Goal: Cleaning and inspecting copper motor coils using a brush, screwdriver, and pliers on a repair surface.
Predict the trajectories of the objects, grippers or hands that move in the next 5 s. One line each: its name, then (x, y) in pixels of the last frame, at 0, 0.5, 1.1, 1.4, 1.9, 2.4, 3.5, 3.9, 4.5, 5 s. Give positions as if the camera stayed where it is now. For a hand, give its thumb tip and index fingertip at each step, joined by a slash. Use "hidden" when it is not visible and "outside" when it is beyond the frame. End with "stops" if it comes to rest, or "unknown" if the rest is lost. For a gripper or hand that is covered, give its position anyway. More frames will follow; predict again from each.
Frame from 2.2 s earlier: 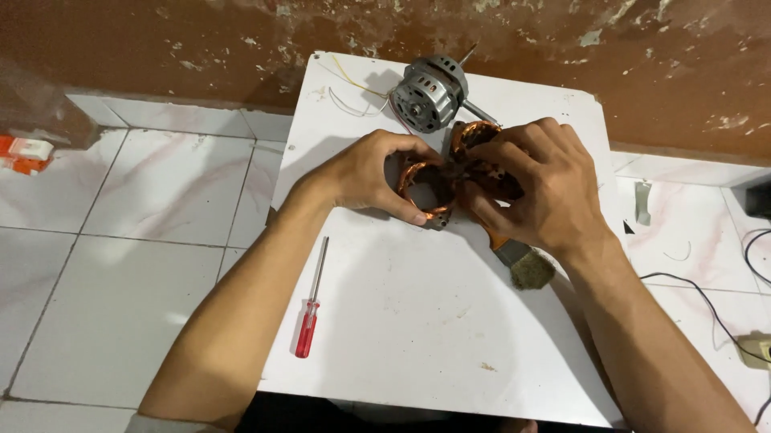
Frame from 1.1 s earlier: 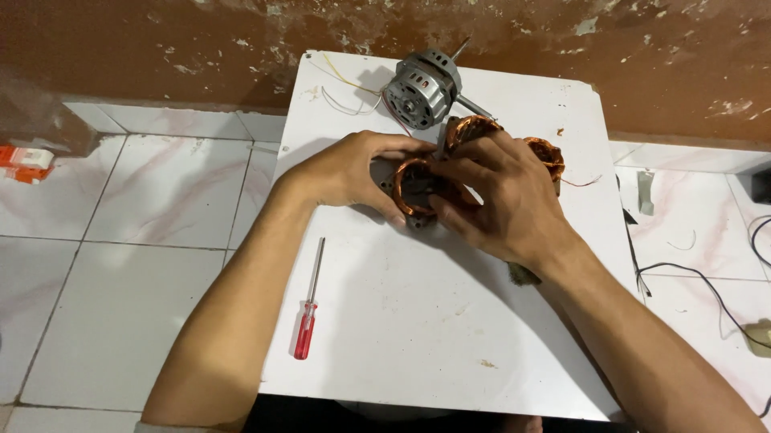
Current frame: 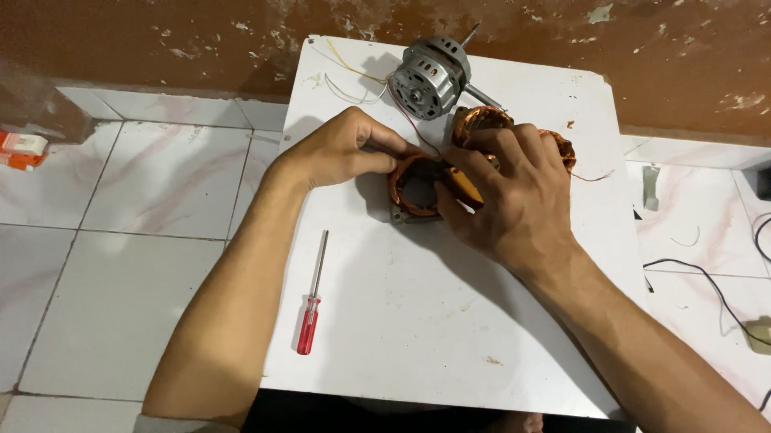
pliers with red-orange handles: (455, 183) (455, 180) (460, 176) (464, 168) (464, 176) (456, 183) (459, 182) (456, 184) (456, 187) (451, 190)
left hand: (386, 167)/(412, 157) (392, 191)/(416, 161) (395, 237)/(426, 164) (390, 210)/(425, 154) (390, 220)/(418, 165) (389, 224)/(419, 167) (392, 225)/(422, 170) (389, 229)/(427, 166) (391, 224)/(424, 164) (390, 216)/(426, 166)
right hand: (443, 180)/(447, 149) (442, 182)/(444, 149) (445, 177)/(457, 143) (454, 168)/(461, 147) (446, 179)/(453, 154) (441, 191)/(453, 167) (439, 183)/(463, 165) (439, 198)/(468, 167) (440, 189)/(459, 182) (435, 193)/(449, 194)

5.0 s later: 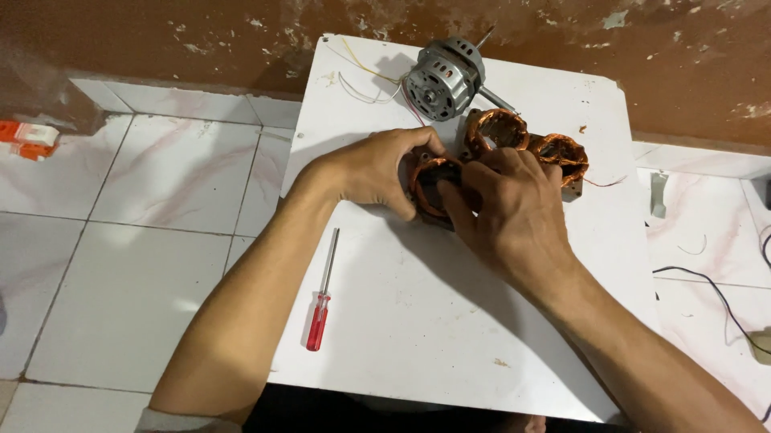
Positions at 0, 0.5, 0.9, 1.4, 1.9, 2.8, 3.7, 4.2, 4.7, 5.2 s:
pliers with red-orange handles: (465, 190) (464, 187) (462, 182) (464, 177) (469, 180) (463, 182) (451, 179) (459, 186) (450, 177) (468, 176)
left hand: (402, 214)/(439, 165) (406, 218)/(438, 167) (418, 217)/(438, 159) (417, 211)/(436, 150) (419, 210)/(438, 149) (418, 212)/(436, 152) (419, 216)/(433, 158) (416, 213)/(436, 159) (418, 214)/(438, 159) (422, 218)/(440, 161)
right hand: (449, 192)/(463, 193) (452, 175)/(469, 171) (450, 175)/(476, 197) (449, 175)/(472, 183) (451, 188)/(477, 189) (451, 182)/(474, 185) (445, 182)/(466, 189) (449, 185)/(463, 192) (462, 174)/(479, 157) (474, 149)/(483, 149)

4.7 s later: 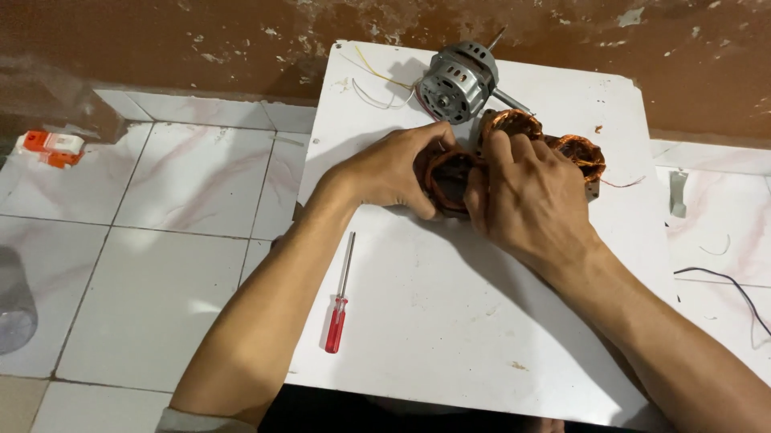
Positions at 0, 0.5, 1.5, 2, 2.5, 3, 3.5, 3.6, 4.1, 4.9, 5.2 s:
pliers with red-orange handles: (465, 180) (483, 178) (497, 177) (514, 154) (458, 174) (457, 174) (464, 170) (461, 168) (462, 169) (498, 143) (485, 146)
left hand: (433, 218)/(452, 162) (437, 221)/(454, 164) (437, 220)/(453, 161) (436, 223)/(451, 161) (435, 224)/(452, 156) (435, 222)/(455, 155) (436, 222)/(449, 161) (437, 222)/(453, 158) (440, 223)/(460, 147) (442, 225)/(454, 161) (442, 224)/(456, 160)
right hand: (477, 177)/(494, 159) (489, 152)/(498, 152) (510, 154)/(514, 177) (500, 165)/(501, 134) (463, 190)/(457, 164) (451, 195)/(449, 166) (455, 187)/(448, 160) (457, 189)/(442, 158) (464, 182)/(448, 155) (493, 157)/(485, 138) (478, 162)/(475, 138)

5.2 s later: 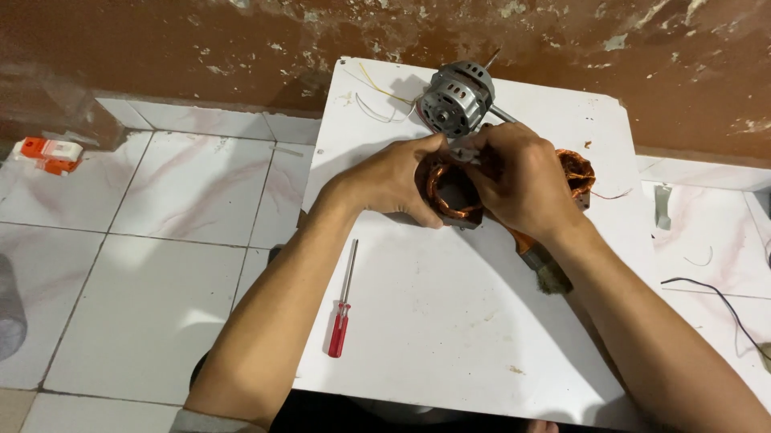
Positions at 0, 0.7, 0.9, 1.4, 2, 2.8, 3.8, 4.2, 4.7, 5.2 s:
copper-wound motor stator: (453, 190) (457, 192) (456, 192) (453, 190) (451, 194) (455, 192) (445, 185) (427, 134) (411, 115) (410, 118)
pliers with red-orange handles: (479, 158) (489, 166) (494, 166) (500, 176) (495, 181) (507, 166) (505, 153) (489, 147) (464, 157) (458, 172)
left hand: (438, 231)/(452, 170) (439, 231)/(452, 171) (440, 232)/(451, 173) (439, 232)/(450, 169) (446, 163)/(447, 157) (456, 170)/(459, 156) (441, 232)/(451, 169) (426, 146)/(438, 96) (400, 98)/(415, 88) (391, 94)/(417, 64)
right hand: (472, 172)/(471, 150) (487, 178)/(481, 155) (483, 175)/(480, 160) (479, 188)/(472, 178) (473, 190)/(471, 173) (477, 160)/(480, 155) (509, 161)/(492, 123) (486, 151)/(489, 174) (472, 162)/(454, 169) (467, 165)/(453, 181)

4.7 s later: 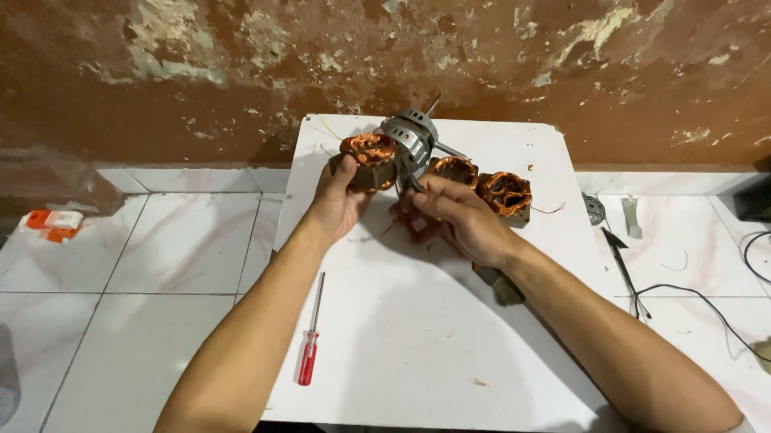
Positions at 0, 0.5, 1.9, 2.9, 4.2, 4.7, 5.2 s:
copper-wound motor stator: (366, 164) (363, 167) (367, 178) (359, 172) (370, 180) stops
pliers with red-orange handles: (412, 195) (409, 209) (397, 236) (392, 226) (401, 234) (403, 231) (405, 225)
left hand: (351, 151)/(369, 141) (339, 149)/(367, 122) (366, 163)/(383, 135) (344, 163)/(369, 127) (370, 181)/(378, 140) (360, 163)/(374, 130) (351, 157)/(372, 138)
right hand: (418, 198)/(405, 206) (415, 201)/(407, 216) (398, 212)/(388, 254) (396, 213)/(395, 255) (413, 190)/(391, 256) (414, 193)/(397, 257) (410, 199)/(396, 245)

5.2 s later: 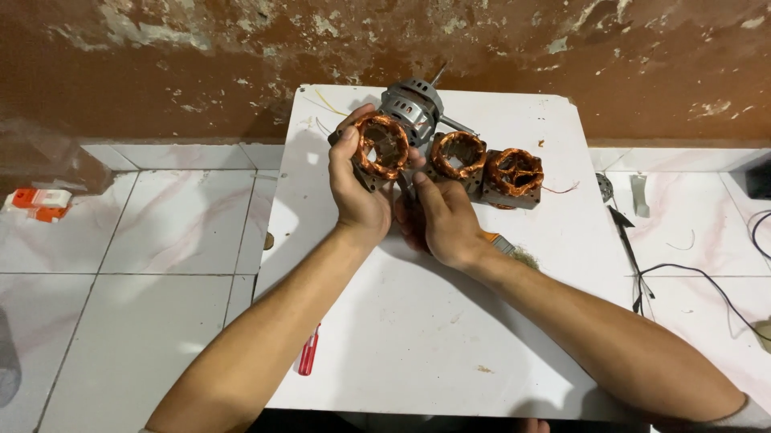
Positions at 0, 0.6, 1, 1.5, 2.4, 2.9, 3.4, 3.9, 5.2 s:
copper-wound motor stator: (375, 150) (373, 148) (357, 146) (370, 147) stops
left hand: (350, 128)/(372, 106) (340, 124)/(382, 125) (326, 120)/(359, 122) (342, 126)/(369, 116) (344, 122)/(370, 109) (346, 118)/(369, 119) (342, 123)/(358, 109) (362, 124)/(368, 110) (372, 137)/(370, 101)
right hand: (415, 174)/(400, 223) (407, 174)/(403, 222) (413, 160)/(390, 211) (413, 161)/(389, 218) (425, 162)/(392, 219) (414, 162)/(396, 222) (402, 176)/(379, 202) (428, 156)/(405, 221) (426, 167)/(388, 223)

